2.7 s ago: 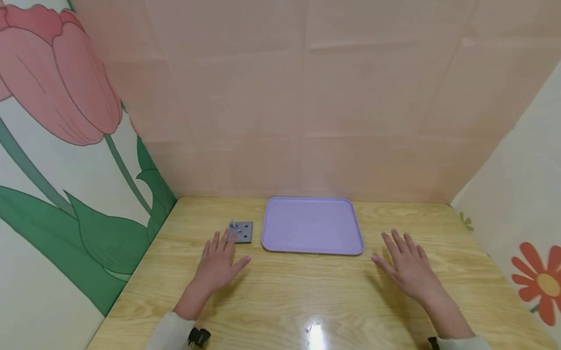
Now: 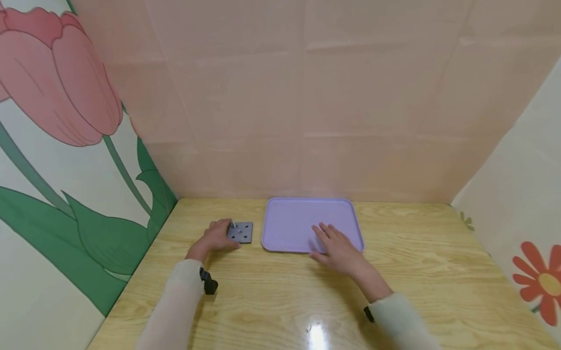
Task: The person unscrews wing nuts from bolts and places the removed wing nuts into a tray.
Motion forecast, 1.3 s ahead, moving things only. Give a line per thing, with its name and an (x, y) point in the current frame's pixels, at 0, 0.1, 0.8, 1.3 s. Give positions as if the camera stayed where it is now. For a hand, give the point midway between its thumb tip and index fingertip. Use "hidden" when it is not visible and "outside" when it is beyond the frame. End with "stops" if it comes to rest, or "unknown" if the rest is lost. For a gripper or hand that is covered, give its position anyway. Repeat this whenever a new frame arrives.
right hand: (323, 240) (320, 241) (304, 241) (293, 245)

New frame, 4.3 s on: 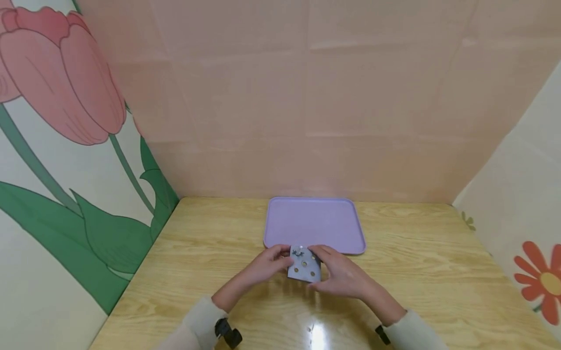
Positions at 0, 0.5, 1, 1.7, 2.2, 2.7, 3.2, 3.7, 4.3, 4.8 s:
left hand: (304, 254) (306, 259) (310, 259) (309, 263) (310, 264) (314, 264) stops
right hand: (318, 267) (319, 268) (319, 269) (319, 269) (323, 256) (320, 255) stops

